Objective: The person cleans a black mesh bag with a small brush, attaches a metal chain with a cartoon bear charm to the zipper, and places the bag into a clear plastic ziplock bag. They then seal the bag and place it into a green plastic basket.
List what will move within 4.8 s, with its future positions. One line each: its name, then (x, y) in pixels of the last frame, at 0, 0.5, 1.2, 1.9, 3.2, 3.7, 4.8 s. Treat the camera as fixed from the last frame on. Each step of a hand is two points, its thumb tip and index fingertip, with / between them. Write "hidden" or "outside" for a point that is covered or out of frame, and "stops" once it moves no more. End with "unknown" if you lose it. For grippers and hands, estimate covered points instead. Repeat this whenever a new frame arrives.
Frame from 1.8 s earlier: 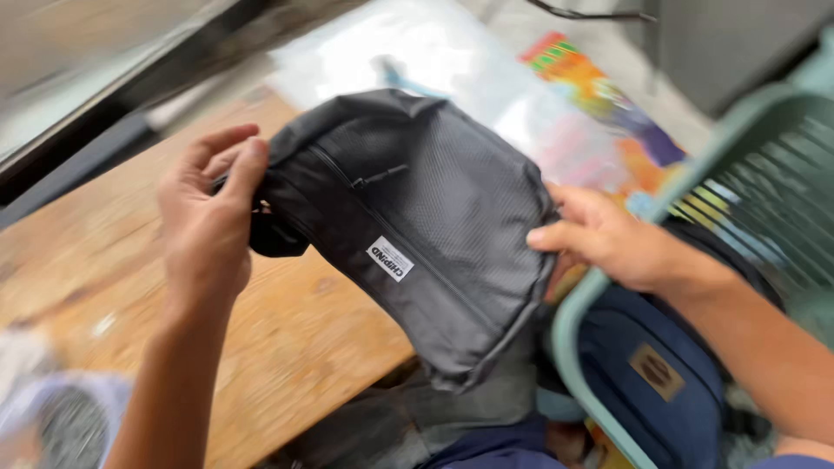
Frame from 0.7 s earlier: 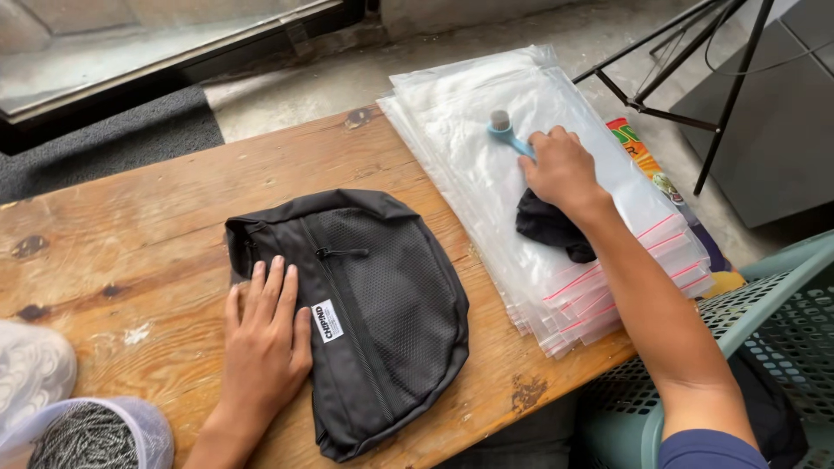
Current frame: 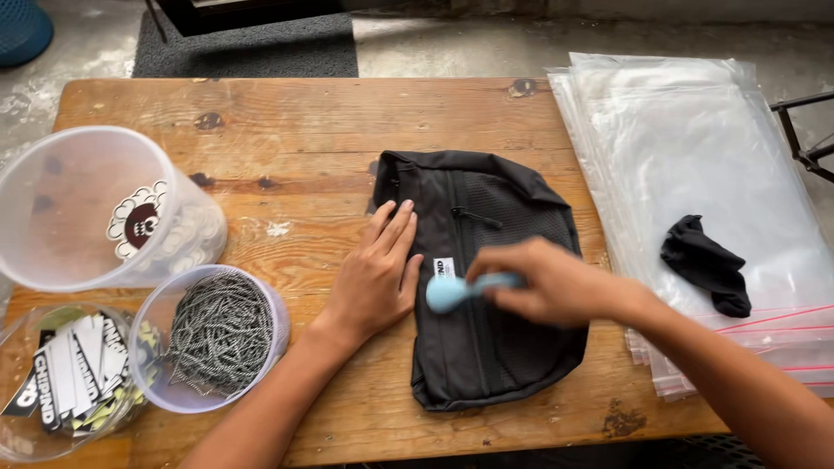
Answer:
black mesh bag: (489, 261) (479, 281) (487, 276) stops
small light blue brush: (472, 287) (461, 239) (494, 435) (464, 178) (547, 441) (468, 391) (602, 334)
left hand: (419, 258)/(415, 217) (412, 257)/(410, 216) (425, 272)/(431, 230) (432, 279)/(442, 241) (435, 280)/(449, 245) (431, 276)/(424, 229) (430, 278)/(433, 231)
right hand: (491, 296)/(471, 281) (466, 255)/(463, 245) (524, 433)/(489, 429) (476, 194)/(462, 180) (559, 445)/(534, 430) (489, 401)/(472, 391) (631, 345)/(608, 329)

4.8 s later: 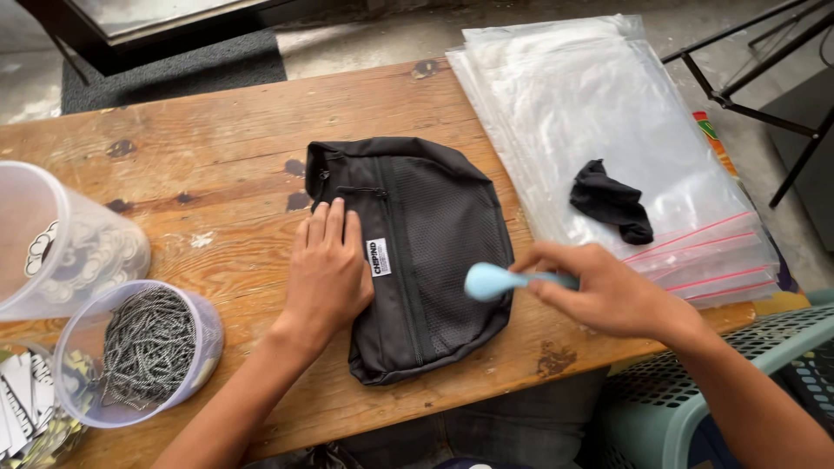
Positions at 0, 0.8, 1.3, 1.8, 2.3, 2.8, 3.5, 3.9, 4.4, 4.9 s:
black mesh bag: (417, 254) (418, 234) (416, 241) (410, 241) (404, 240) (405, 248) (399, 252) (407, 261) (403, 251) (411, 260)
small light blue brush: (513, 280) (535, 272) (482, 149) (531, 403) (541, 299) (510, 327) (418, 270) (343, 170) (404, 368) (370, 152)
left hand: (358, 261)/(352, 215) (487, 266)/(470, 291) (493, 275)/(475, 298) (489, 268)/(469, 284) (478, 308)/(455, 306) (480, 290)/(457, 305) (354, 261)/(346, 224) (347, 262)/(337, 230) (336, 266)/(332, 239) (345, 273)/(347, 219)
right hand: (540, 285)/(520, 275) (554, 273)/(533, 268) (497, 161)/(488, 152) (547, 410)/(534, 407) (557, 321)/(547, 296) (529, 354)/(518, 325) (434, 282)/(421, 264) (356, 178)/(346, 169) (423, 375)/(410, 370) (381, 161)/(374, 148)

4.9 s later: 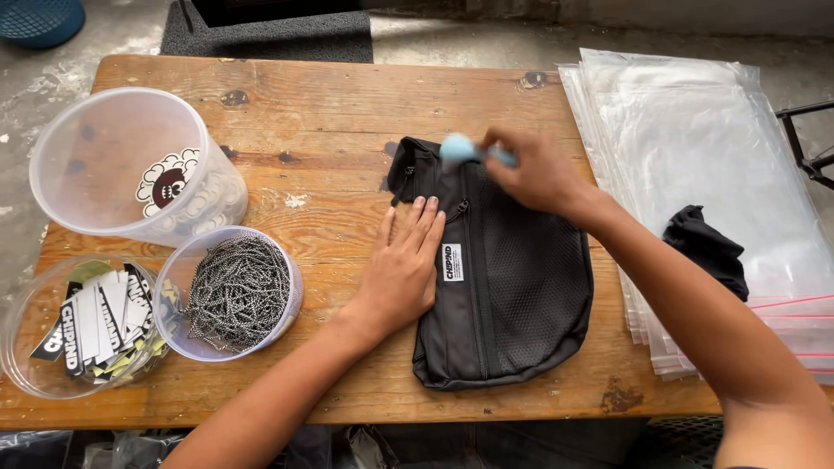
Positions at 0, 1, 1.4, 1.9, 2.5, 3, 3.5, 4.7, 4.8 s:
black mesh bag: (498, 267) (490, 265) (507, 245) (523, 254) (497, 275) (492, 260) (491, 265) stops
small light blue brush: (478, 152) (556, 343) (656, 291) (645, 104) (469, 205) (467, 247) (499, 248) (539, 175) (571, 196)
left hand: (427, 265)/(444, 213) (428, 267)/(465, 243) (422, 262)/(468, 232) (459, 208)/(474, 210) (428, 243)/(429, 189) (424, 238)/(422, 187) (440, 253)/(451, 213) (457, 276)/(463, 219) (455, 275)/(462, 218)
right hand: (487, 163)/(483, 149) (593, 327)/(581, 320) (623, 254)/(645, 281) (630, 135)/(643, 143) (485, 201)/(482, 192) (492, 263)/(479, 251) (515, 267)/(505, 251) (557, 191)/(547, 177) (582, 208)/(577, 198)

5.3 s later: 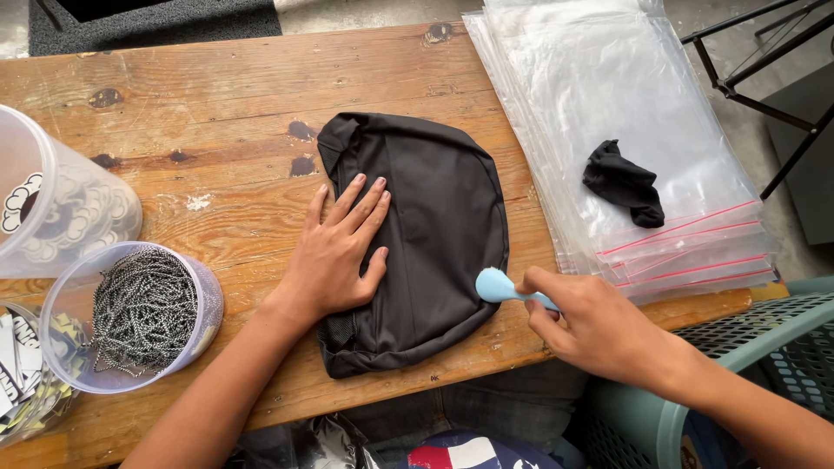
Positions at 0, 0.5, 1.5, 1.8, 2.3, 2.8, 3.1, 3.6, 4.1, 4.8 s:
black mesh bag: (417, 241) (416, 240) (417, 240) (419, 237) (421, 229) (415, 214) (418, 228) (407, 207) (419, 219) (417, 231)
small light blue brush: (517, 292) (503, 307) (482, 164) (463, 131) (384, 115) (419, 330) (376, 176) (392, 244) (414, 318) (355, 110)
left hand: (383, 254)/(390, 196) (386, 253)/(388, 195) (367, 239)/(355, 180) (368, 237)/(357, 180) (357, 228)/(335, 175) (358, 231)/(343, 172) stops
right hand: (532, 305)/(524, 301) (524, 321)/(520, 310) (504, 185)/(498, 169) (486, 153)/(471, 135) (410, 132)/(401, 118) (448, 327)/(439, 328) (404, 190)/(387, 165) (423, 258)/(408, 240) (441, 318)/(425, 307) (391, 129)/(376, 112)

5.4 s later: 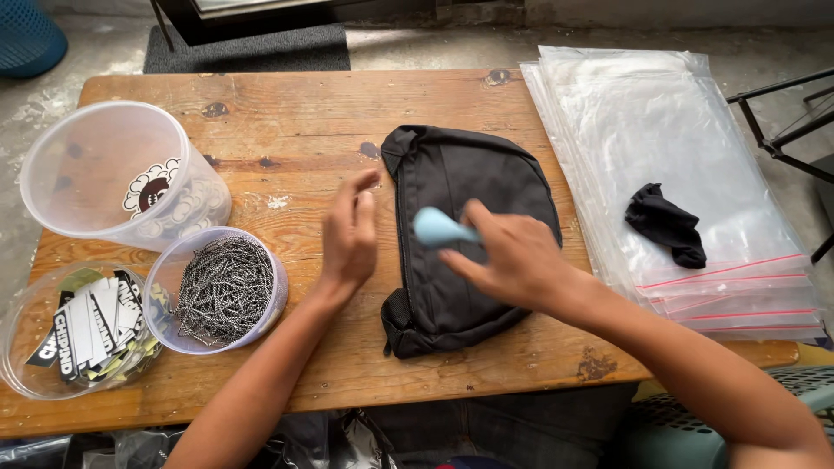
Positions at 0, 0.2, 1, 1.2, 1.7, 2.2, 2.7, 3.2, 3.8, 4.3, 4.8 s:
black mesh bag: (469, 241) (474, 235) (469, 244) (462, 226) (466, 228) (452, 232) stops
small light blue brush: (456, 231) (394, 204) (517, 160) (509, 180) (624, 132) (645, 150) stops
metal ball chain: hidden hidden hidden hidden hidden hidden hidden (101, 212) hidden hidden (572, 235)
cartoon bear charm: hidden hidden hidden hidden hidden hidden hidden hidden hidden (122, 222) (555, 446)
left hand: (365, 195)/(379, 168) (329, 191)/(342, 165) (426, 244)/(434, 195) (454, 272)/(467, 243) (461, 258)/(473, 238) (247, 250)/(260, 235) (103, 277)/(118, 267) (85, 267)/(95, 230) (121, 260)/(120, 221) (177, 226)/(86, 163) (552, 235)/(540, 209)
right hand: (449, 260)/(468, 234) (383, 242)/(413, 212) (511, 195)/(517, 186) (512, 200)/(522, 190) (638, 173)/(637, 145) (366, 268)/(349, 246) (212, 307)/(209, 293) (97, 167)/(82, 172) (183, 173)/(183, 170) (196, 189)/(222, 177) (605, 230)/(607, 217)

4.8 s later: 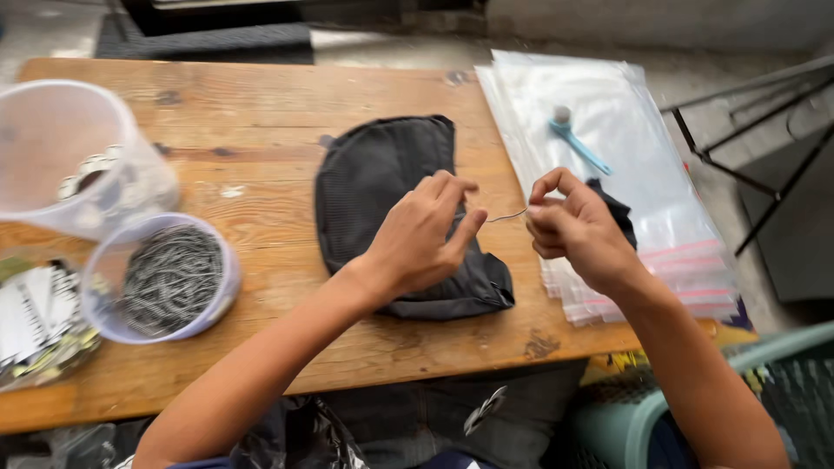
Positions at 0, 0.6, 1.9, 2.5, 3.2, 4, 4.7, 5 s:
metal ball chain: (503, 216) (552, 243) (519, 246) (512, 192) (486, 247) (494, 250) (502, 252) (502, 250)
cartoon bear charm: (485, 410) hidden hidden (463, 215) (454, 253) (469, 265) (454, 257) (447, 254)
left hand: (483, 215)/(474, 192) (512, 422)/(508, 412) (419, 408)/(446, 390) (479, 213)/(476, 215) (468, 255)/(439, 265) (464, 257)/(453, 266) (455, 246)/(439, 258) (439, 243)/(433, 254)
right hand: (533, 212)/(534, 200) (548, 265)/(529, 232) (520, 262)/(499, 237) (515, 208)/(507, 212) (490, 258)/(492, 259) (491, 260)/(490, 235) (523, 244)/(514, 245) (533, 243)/(525, 242)

